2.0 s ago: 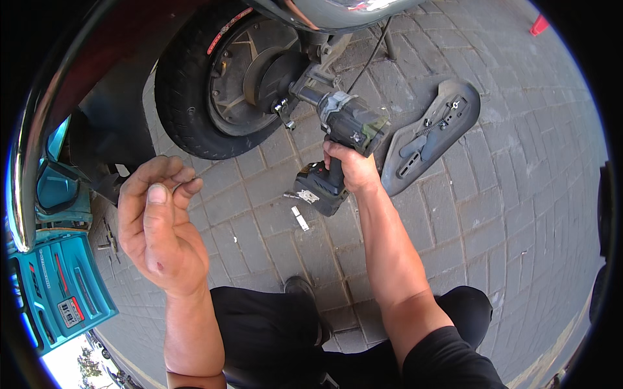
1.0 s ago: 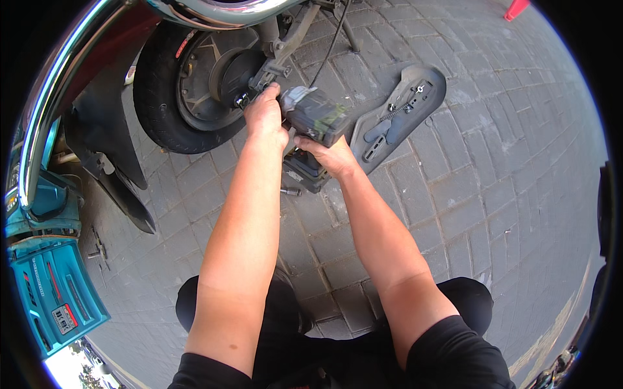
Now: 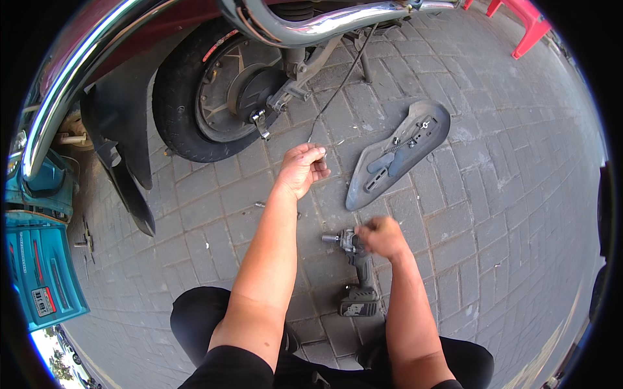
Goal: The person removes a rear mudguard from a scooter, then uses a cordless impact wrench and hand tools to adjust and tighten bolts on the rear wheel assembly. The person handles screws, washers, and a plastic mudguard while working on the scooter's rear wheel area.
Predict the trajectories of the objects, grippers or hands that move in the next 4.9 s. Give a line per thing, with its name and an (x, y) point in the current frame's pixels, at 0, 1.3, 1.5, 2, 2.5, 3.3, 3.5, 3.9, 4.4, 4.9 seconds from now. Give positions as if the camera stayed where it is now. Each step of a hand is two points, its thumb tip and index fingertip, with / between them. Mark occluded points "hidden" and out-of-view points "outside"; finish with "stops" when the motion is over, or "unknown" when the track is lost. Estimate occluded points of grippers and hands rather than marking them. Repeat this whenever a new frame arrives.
small metal axle nut: (320, 159) (303, 108) (305, 107) (304, 101) (301, 101) (301, 101) (302, 102) (304, 102) (295, 104) (297, 102)
left hand: (322, 150)/(321, 151) (318, 319)/(313, 278) (312, 318)/(315, 277) (295, 337)/(298, 292) (294, 343)/(304, 294) (299, 341)/(303, 292) (301, 340)/(305, 292) (304, 343)/(310, 293) (305, 338)/(311, 289) (312, 340)/(319, 290)
right hand: (356, 234)/(366, 230) (297, 108)/(301, 104) (301, 106)/(303, 105) (306, 98)/(304, 111) (304, 100)/(304, 113) (303, 98)/(303, 108) (305, 96)/(302, 110) (311, 91)/(304, 112) (301, 98)/(297, 115) (296, 99)/(296, 108)

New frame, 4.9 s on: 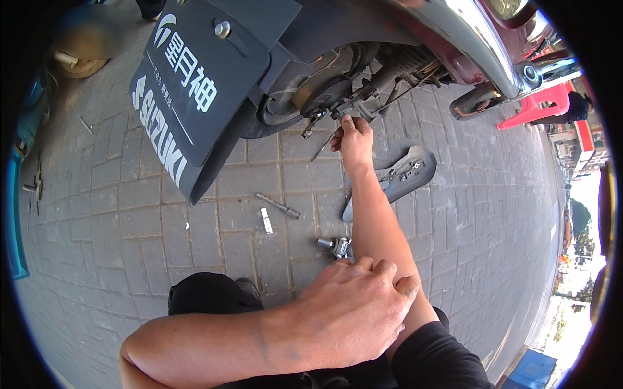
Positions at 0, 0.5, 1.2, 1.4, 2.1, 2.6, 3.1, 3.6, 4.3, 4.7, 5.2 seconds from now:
cordless impact wrench: (341, 249) (345, 251) (372, 237) (379, 213) (375, 164) (376, 162) (379, 182) (319, 360) hidden hidden hidden
left hand: (389, 324)/(395, 284) (400, 324)/(405, 290) (343, 149)/(331, 152) (344, 139)/(344, 139) (346, 116)/(345, 114) (349, 113)/(348, 118) (351, 134)/(351, 141) (336, 288)/(336, 273) unknown
right hand: (345, 114)/(338, 121) (353, 257)/(355, 258) (341, 224)/(342, 215) (339, 206)/(342, 196) (336, 171)/(341, 156) (330, 171)/(334, 157) (332, 193)/(340, 176) (313, 375)/(330, 325) unknown

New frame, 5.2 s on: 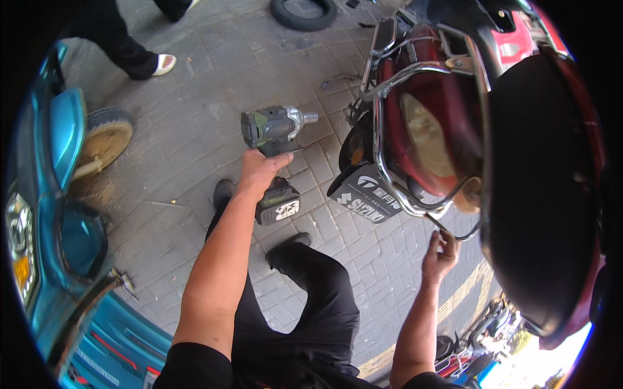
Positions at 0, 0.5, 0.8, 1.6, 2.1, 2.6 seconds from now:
cordless impact wrench: (272, 156) (309, 123) (315, 117) (319, 116) (319, 116) (284, 122)
left hand: (290, 156)/(284, 157) (320, 126)/(317, 122) (326, 122)/(321, 118) (327, 119)/(317, 113) (325, 118)/(316, 111) (298, 117)/(292, 115)
right hand: (436, 233)/(441, 229) (486, 255)/(490, 247) (487, 257)/(494, 251) (491, 265)/(491, 258) (488, 257)/(488, 255) (458, 222)/(468, 228)

